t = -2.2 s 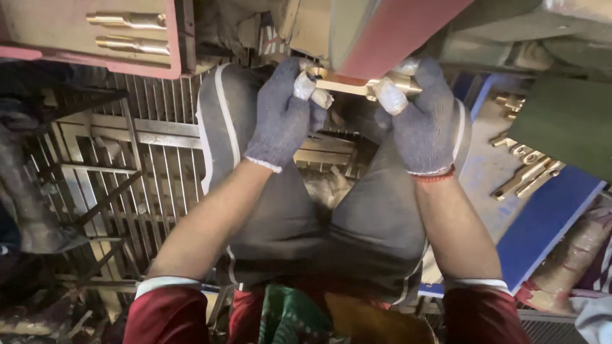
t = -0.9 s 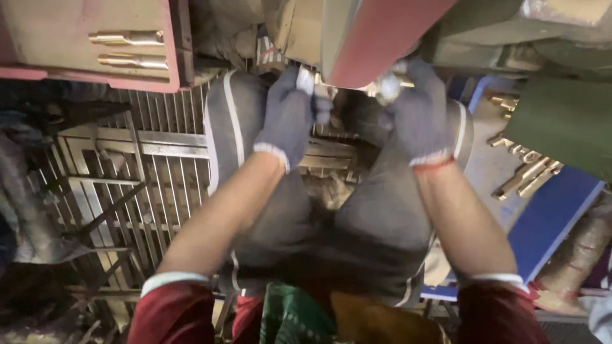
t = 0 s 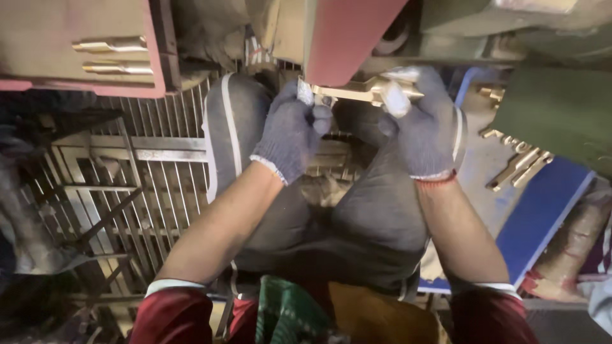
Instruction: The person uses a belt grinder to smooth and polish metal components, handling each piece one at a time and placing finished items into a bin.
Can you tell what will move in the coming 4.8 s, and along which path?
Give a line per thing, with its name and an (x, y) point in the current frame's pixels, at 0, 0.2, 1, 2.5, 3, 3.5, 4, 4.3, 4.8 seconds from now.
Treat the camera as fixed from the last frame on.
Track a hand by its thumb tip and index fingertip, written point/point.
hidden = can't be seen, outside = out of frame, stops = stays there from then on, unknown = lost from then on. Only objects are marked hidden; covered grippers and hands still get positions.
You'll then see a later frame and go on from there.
brass handle with eye hole: (361, 94) (355, 97) (358, 94) (347, 98) (362, 141) (364, 91) (358, 102) (336, 189) (336, 178)
left hand: (314, 101)/(313, 87) (314, 95)/(316, 86) (307, 89)/(315, 83) (295, 105)/(302, 87) (299, 125)/(312, 128) (317, 79)/(331, 70) (308, 89)/(328, 104) (296, 153)/(333, 134) (302, 145)/(343, 138)
right hand: (390, 91)/(392, 81) (386, 96)/(385, 85) (388, 90)/(387, 81) (373, 90)/(377, 76) (386, 156)/(392, 128) (378, 95)/(388, 75) (384, 102)/(382, 110) (335, 232)/(358, 193) (328, 208)/(352, 171)

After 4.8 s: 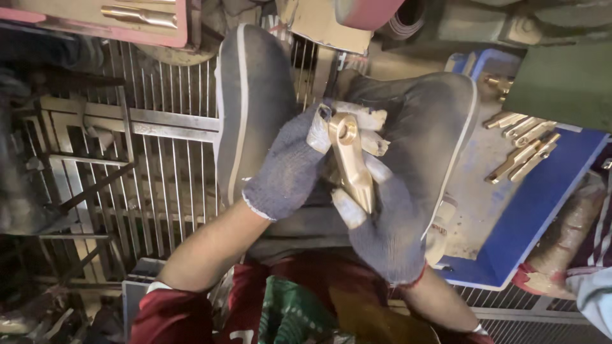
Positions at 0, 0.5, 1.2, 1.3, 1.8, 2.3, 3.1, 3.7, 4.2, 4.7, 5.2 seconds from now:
brass handle with eye hole: (352, 162) (359, 138) (394, 109) (386, 73) (363, 67) (359, 185) (355, 161) (343, 94) (348, 96) (349, 131) (345, 101)
left hand: (320, 126)/(360, 119) (313, 121)/(339, 94) (324, 100)/(332, 81) (321, 67)/(333, 61) (313, 64)/(324, 58) (348, 122)/(372, 110) (343, 148)/(373, 121) (346, 52)/(359, 67) (343, 81)/(354, 83) (341, 127)/(352, 104) (345, 69)/(355, 72)
right hand: (340, 193)/(367, 155) (359, 158)/(379, 122) (410, 115)/(431, 92) (404, 79)/(418, 57) (407, 56)/(408, 42) (328, 256)/(387, 189) (341, 186)/(350, 150) (332, 119)/(323, 116) (334, 90)/(326, 96) (336, 154)/(331, 128) (333, 126)/(320, 116)

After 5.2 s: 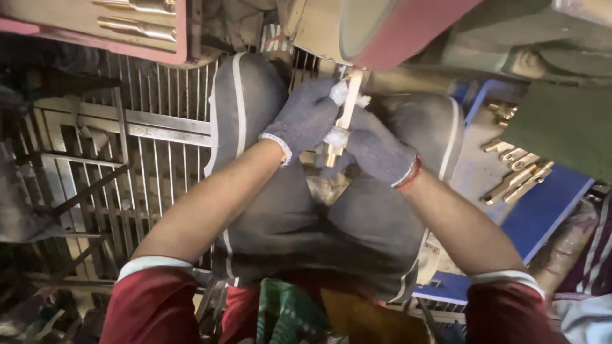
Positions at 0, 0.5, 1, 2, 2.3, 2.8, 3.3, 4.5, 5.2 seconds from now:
brass handle with eye hole: (345, 115) (345, 121) (245, 83) (190, 33) (177, 21) stops
brass handle with eye hole: (510, 183) (510, 183) (510, 183) (510, 183) (510, 183) (487, 282) (355, 168) (351, 90) (351, 93)
left hand: (348, 85)/(357, 89) (340, 98)/(348, 102) (270, 107)/(268, 84) unknown
right hand: (333, 137)/(321, 126) (337, 113)/(326, 121) (301, 156)/(304, 129) (492, 184)/(494, 176) (495, 203)/(503, 211) (520, 309)/(537, 299) (356, 205)/(353, 180) (355, 127)/(347, 136) (358, 129)/(350, 135)

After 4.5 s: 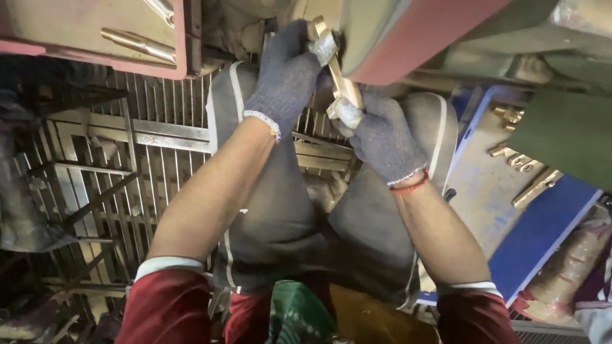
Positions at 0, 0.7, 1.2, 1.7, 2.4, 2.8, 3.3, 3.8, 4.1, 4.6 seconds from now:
brass handle with eye hole: (338, 72) (338, 78) (339, 163) (356, 164) (370, 79) (369, 80) (370, 91) (371, 93) (376, 92) (369, 91)
left hand: (332, 42)/(330, 40) (333, 43)/(329, 46) (316, 119)/(339, 108) (319, 149)/(340, 104) (321, 61)/(326, 63) (320, 68)/(330, 71) (314, 84)/(327, 69) (325, 80)/(334, 80) (324, 72)/(332, 78) (322, 79)/(332, 75)
right hand: (341, 105)/(334, 115) (344, 107)/(338, 114) (306, 230)/(338, 174) (355, 211)/(380, 167) (392, 69)/(398, 61) (394, 78)/(392, 69) (394, 82)/(396, 77) (397, 83)/(398, 71) (401, 87)/(401, 73) (403, 79)/(402, 68)

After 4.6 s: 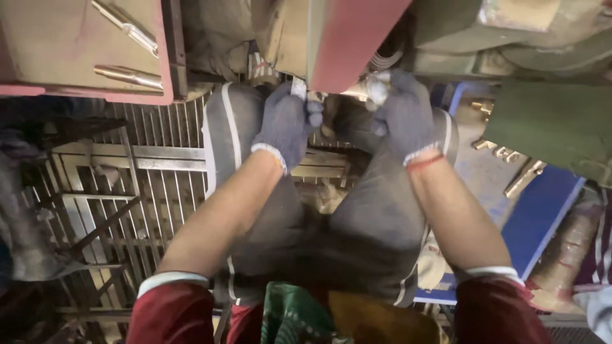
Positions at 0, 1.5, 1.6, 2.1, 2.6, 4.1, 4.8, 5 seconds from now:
brass handle with eye hole: (352, 92) (352, 90) (357, 95) (355, 95) (348, 87) (367, 188) (364, 98) (358, 94)
left hand: (300, 86)/(310, 81) (305, 92)/(312, 73) (302, 102)/(309, 79) (297, 92)/(307, 82) (291, 92)/(300, 77) (308, 146)/(338, 137) (315, 81)/(331, 86) (316, 82)/(333, 87)
right hand: (378, 82)/(377, 70) (378, 86)/(382, 76) (380, 95)/(382, 83) (373, 88)/(369, 76) (375, 91)/(375, 77) (378, 210)/(406, 184) (388, 96)/(382, 86) (389, 95)/(385, 87)

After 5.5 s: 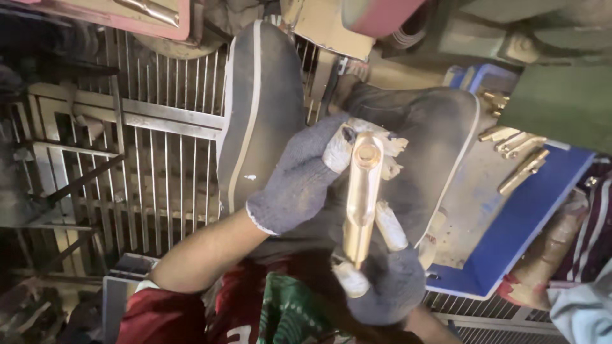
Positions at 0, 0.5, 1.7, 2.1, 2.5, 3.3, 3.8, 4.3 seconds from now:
brass handle with eye hole: (361, 199) (373, 210) (362, 86) (376, 111) (380, 83) (369, 80) (228, 39) hidden
left hand: (348, 149)/(378, 134) (355, 166)/(392, 147) (341, 66)/(353, 73) (357, 119)/(361, 106) (360, 81)/(367, 68) (345, 66)/(359, 74) (260, 81)/(252, 54) (157, 24)/(149, 6)
right hand: (340, 256)/(361, 225) (364, 263)/(383, 202) (347, 81)/(337, 86) (349, 153)/(359, 118) (353, 110)/(343, 95) (355, 91)/(343, 97) (318, 156)/(316, 129) (406, 181)/(415, 161)

